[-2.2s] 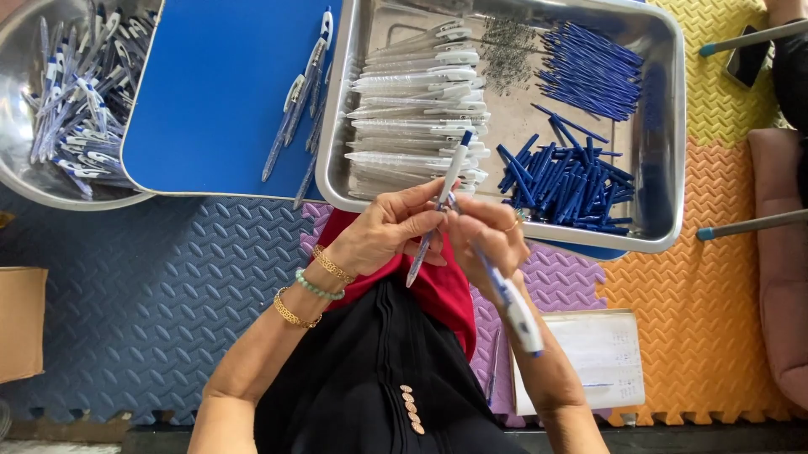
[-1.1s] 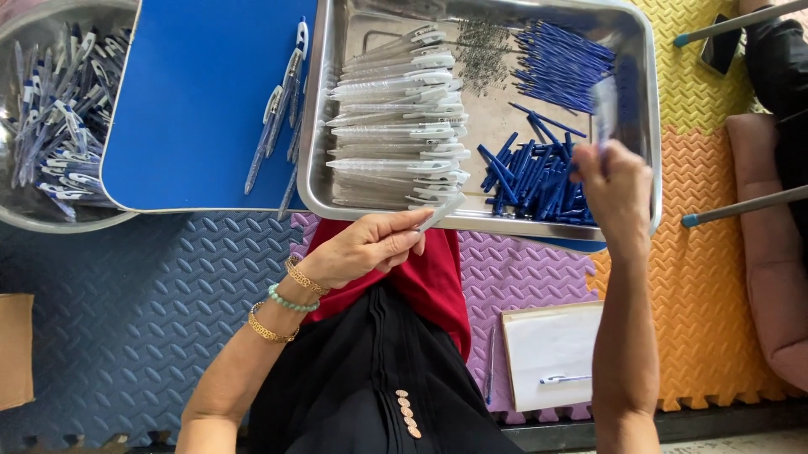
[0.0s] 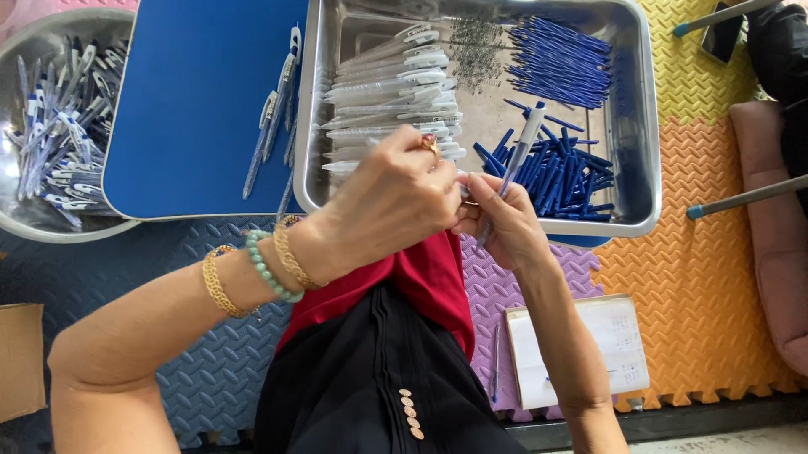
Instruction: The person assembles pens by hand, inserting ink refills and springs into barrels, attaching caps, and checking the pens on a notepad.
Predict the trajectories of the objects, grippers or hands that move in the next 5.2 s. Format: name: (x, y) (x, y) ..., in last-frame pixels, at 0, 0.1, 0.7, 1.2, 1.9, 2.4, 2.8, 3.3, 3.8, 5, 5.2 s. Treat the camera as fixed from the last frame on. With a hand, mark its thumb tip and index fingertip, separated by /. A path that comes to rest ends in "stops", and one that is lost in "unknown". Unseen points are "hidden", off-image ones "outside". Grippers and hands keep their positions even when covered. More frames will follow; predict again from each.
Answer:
blue and white click pen: (518, 161) (535, 167) (640, 139) (616, 62) (535, 97) (478, 32) (474, 241) (389, 287) (393, 274) (529, 287) (520, 279)
clear pen barrel with white clip: (461, 192) (443, 174) (384, 149) (403, 152) (421, 112) (400, 137) hidden hidden hidden hidden hidden
clear pen barrel with white clip: (260, 144) (260, 144) (260, 144) (260, 144) (260, 144) (260, 144) (260, 132) (260, 123) (245, 153) (352, 245) (374, 245)
blue plunger tube: hidden hidden hidden hidden hidden hidden hidden hidden hidden (382, 177) (409, 177)
thin blue ink refill: hidden (475, 185) (543, 157) hidden hidden hidden hidden hidden hidden hidden hidden
left hand: (431, 180)/(436, 196) (409, 163)/(415, 174) (372, 158)/(387, 144) (387, 164)/(398, 143) (403, 102)/(407, 109) (401, 154)/(408, 142) (279, 92)/(266, 60) (252, 100)/(243, 79) (252, 120)/(240, 119) (361, 222)/(381, 200) (380, 219)/(408, 206)
right hand: (473, 183)/(453, 181) (491, 184)/(474, 182) (578, 155)/(565, 157) (609, 84)/(619, 74) (483, 132)/(469, 128) (474, 65)/(462, 62) (431, 249)/(420, 246) (410, 291)/(402, 293) (408, 283)/(398, 273) (442, 261)/(454, 255) (423, 248)/(442, 245)

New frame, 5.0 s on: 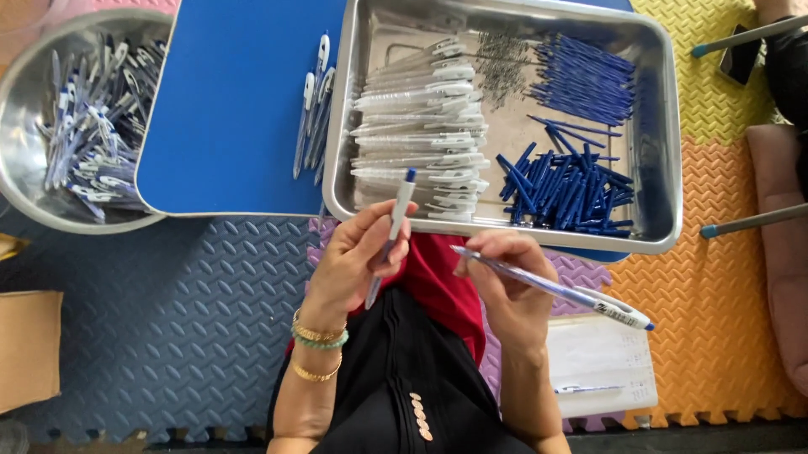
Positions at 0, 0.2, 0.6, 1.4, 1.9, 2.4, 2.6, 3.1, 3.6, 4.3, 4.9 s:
blue and white click pen: (555, 289) (549, 280) (536, 276) (504, 312) (548, 199) (682, 128) (650, 143) (623, 146) (637, 137) (672, 78) (643, 113)
clear pen barrel with white clip: (391, 237) (413, 239) (425, 242) (428, 244) (451, 255) (475, 262) (478, 278) (483, 264) (478, 258) (509, 91) (460, 104)
blue plunger tube: (410, 175) (437, 176) (453, 179) (458, 185) (515, 183) (581, 179) (565, 193) hidden hidden hidden hidden
thin blue ink refill: hidden hidden hidden hidden hidden (513, 224) (517, 230) (524, 221) (532, 208) (577, 119) hidden
left hand: (388, 218)/(408, 198) (406, 217)/(434, 205) (417, 217)/(448, 216) (426, 230)/(442, 220) (449, 253)/(469, 222) (460, 263)/(483, 237) (479, 266)/(503, 234) (488, 255)/(509, 227) (487, 241)/(509, 214) (500, 104)/(502, 96) (507, 48)/(490, 52)
right hand: (469, 260)/(480, 254) (452, 246)/(471, 243) (443, 241)/(460, 240) (435, 250)/(450, 255) (491, 217)/(472, 215) (644, 145)/(622, 151) (610, 164)/(591, 170) (605, 173)/(599, 180) (590, 161)/(558, 191) (647, 88)/(647, 74) (616, 134)/(601, 125)

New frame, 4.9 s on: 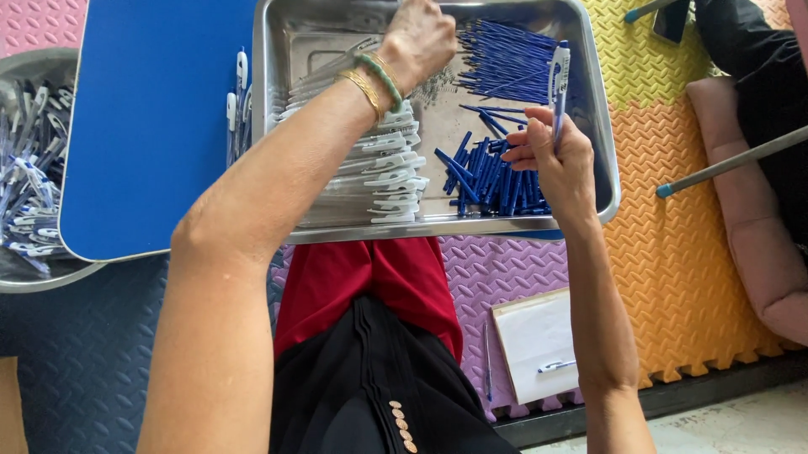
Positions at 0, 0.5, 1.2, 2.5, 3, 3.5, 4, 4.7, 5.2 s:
blue and white click pen: (558, 98) (426, 272) (404, 275) (464, 253) (467, 258) (490, 276) (448, 164) (515, 129) (528, 125)
clear pen barrel with white clip: (375, 116) (342, 130) (324, 146) stops
clear pen barrel with white clip: (230, 134) (230, 134) (228, 147) (361, 257) (369, 262) (369, 267) (391, 277) (396, 272) (408, 251)
blue plunger tube: hidden hidden hidden (367, 196) (375, 197) (388, 204) (419, 228) (460, 200) hidden
left hand: (431, 48)/(414, 54) (381, 144)/(382, 127) (238, 144)/(229, 132) (374, 271)/(371, 230) (382, 274)/(377, 230) (383, 276)/(378, 235) (405, 291)/(407, 249) (411, 281)/(421, 243) (420, 259)/(437, 230)
right hand: (535, 123)/(524, 115) (423, 291)/(428, 287) (401, 288)/(415, 294) (386, 247)/(406, 243) (382, 249)/(401, 248) (405, 256)/(407, 265) (430, 200)/(425, 212) (491, 162)/(477, 171) (508, 148)/(506, 160)

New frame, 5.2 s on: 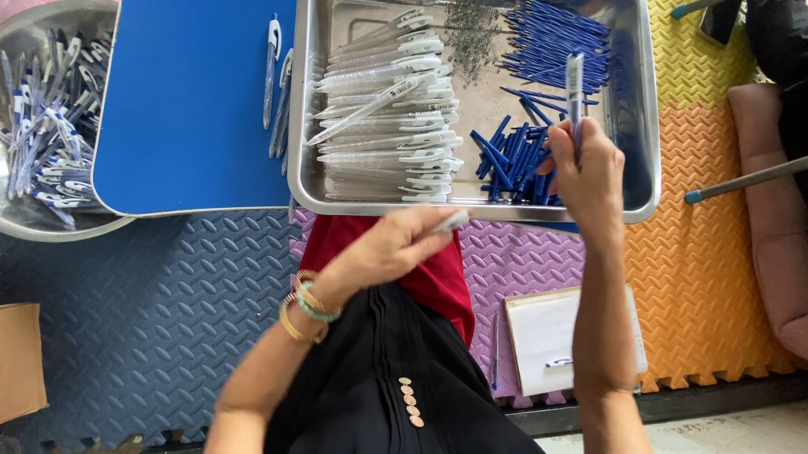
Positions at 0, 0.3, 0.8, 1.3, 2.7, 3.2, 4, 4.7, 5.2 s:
blue and white click pen: (576, 107) (590, 111) (567, 78) (565, 77) (549, 55) (553, 65) (533, 67) (520, 69) (578, 47)
clear pen barrel with white clip: (439, 227) (484, 108) (515, 85) (545, 63) hidden (518, 47) (485, 45) (459, 43) (455, 13)
left hand: (450, 236)/(469, 208) (497, 116)/(509, 110) (549, 66)/(523, 59) (522, 35)/(502, 42) outside (493, 4)/(491, 8) (489, 59)/(468, 51) (447, 41)/(444, 30) (439, 14)/(439, 9)
right hand: (551, 130)/(547, 143) (574, 128)/(570, 131) (557, 63)/(533, 79) (555, 49)/(532, 62) (547, 27)/(515, 34) (541, 43)/(531, 63) (472, 89)/(481, 79) (525, 98)/(527, 92) (566, 87)/(592, 62)

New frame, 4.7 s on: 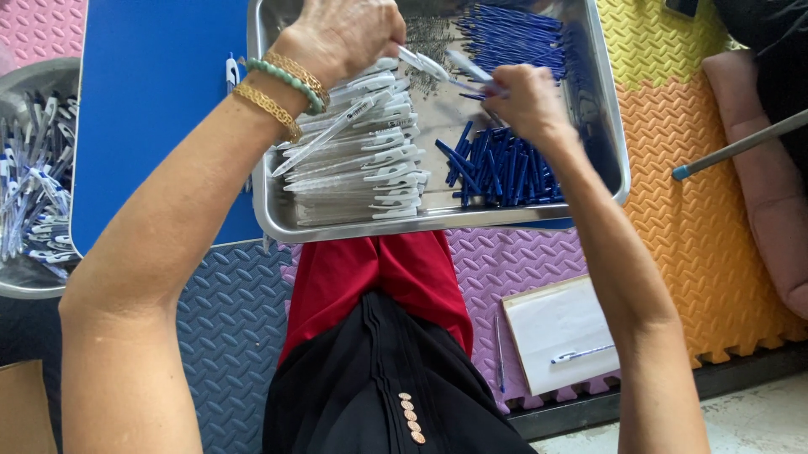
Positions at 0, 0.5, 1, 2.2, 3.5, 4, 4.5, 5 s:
blue and white click pen: (477, 73) (533, 44) (451, 78) (529, 186) (458, 230) (458, 281) (486, 173) (440, 111)
clear pen barrel with white clip: (410, 58) (402, 29) (331, 123) hidden hidden hidden hidden hidden
clear pen barrel with white clip: (232, 81) (232, 81) (232, 81) (165, 135) (350, 254) (354, 259) (364, 260) (379, 280)
blue plunger tube: hidden hidden hidden (144, 51) (364, 186) (368, 181) (397, 187) (424, 193)
left hand: (398, 57)/(394, 47) (386, 33)/(386, 28) (345, 147)/(346, 129) (206, 141)/(192, 104) (372, 251)/(380, 220) (377, 252)/(382, 217) (380, 256)/(392, 217) (396, 277)/(408, 223)
right hand: (486, 100)/(487, 95) (527, 84)/(549, 57) (481, 94)/(482, 104) (518, 168)/(493, 185) (383, 232)/(395, 226) (380, 243)/(387, 249) (432, 178)/(413, 165) (410, 166)/(431, 176)

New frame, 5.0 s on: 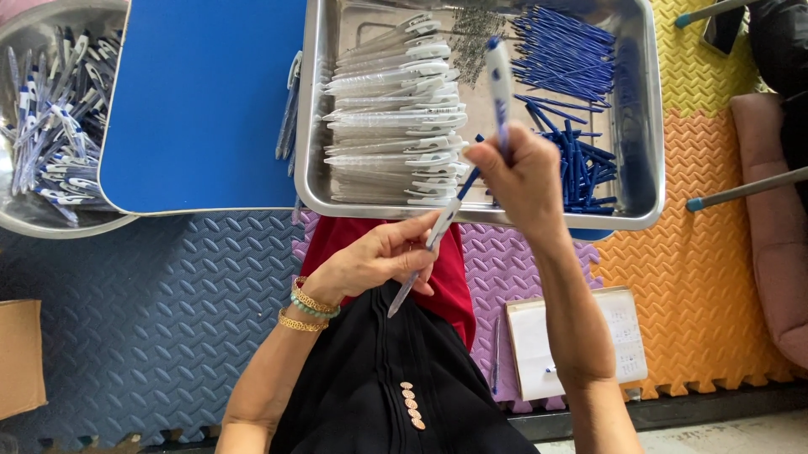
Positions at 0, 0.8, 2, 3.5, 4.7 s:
blue and white click pen: (501, 101) (627, 129) (599, 34) (563, 82) (628, 239)
clear pen barrel with white clip: (424, 257) (445, 194) hidden (416, 32) hidden
blue and white click pen: (288, 103) (288, 103) (288, 103) (288, 103) (233, 87)
left hand: (431, 259)/(449, 208) (440, 203)/(453, 187) (450, 5)/(452, 6) (402, 47)/(405, 58) (240, 91)/(237, 65)
right hand: (462, 151)/(478, 165) (576, 138)/(546, 155) (561, 62)/(555, 64) (576, 95)/(570, 95) (622, 239)/(545, 236)

